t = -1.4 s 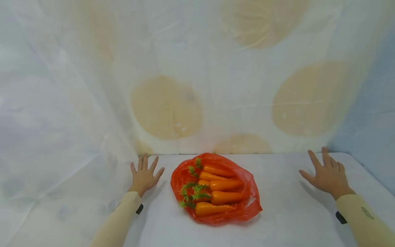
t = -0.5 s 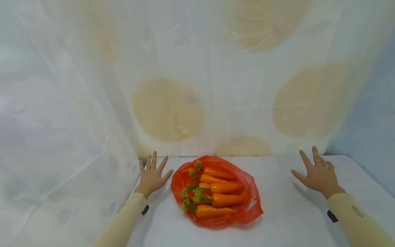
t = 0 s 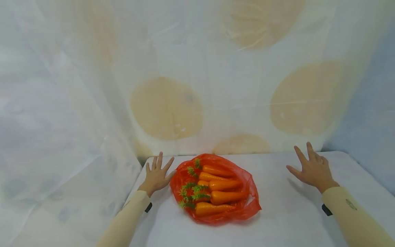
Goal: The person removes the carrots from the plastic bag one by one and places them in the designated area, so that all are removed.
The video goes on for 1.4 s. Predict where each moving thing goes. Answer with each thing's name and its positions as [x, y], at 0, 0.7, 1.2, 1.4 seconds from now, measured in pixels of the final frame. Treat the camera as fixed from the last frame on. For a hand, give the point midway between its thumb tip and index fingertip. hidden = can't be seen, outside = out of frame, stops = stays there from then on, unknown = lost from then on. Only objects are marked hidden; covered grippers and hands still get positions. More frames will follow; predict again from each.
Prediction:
left hand: [175, 166] [182, 173] [185, 175] [185, 176]
right hand: [292, 157] [287, 157] [279, 155] [275, 154]

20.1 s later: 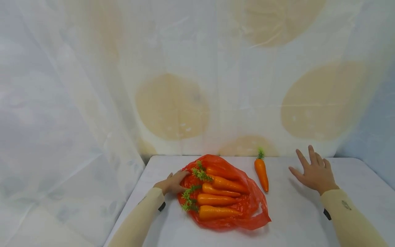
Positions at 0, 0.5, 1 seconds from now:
right hand: [294, 160] [294, 159] [284, 158]

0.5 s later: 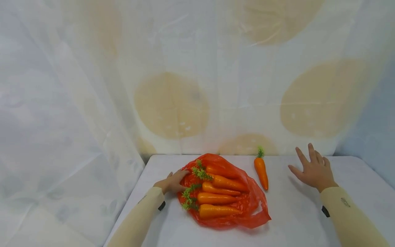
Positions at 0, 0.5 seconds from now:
right hand: [294, 158] [284, 157]

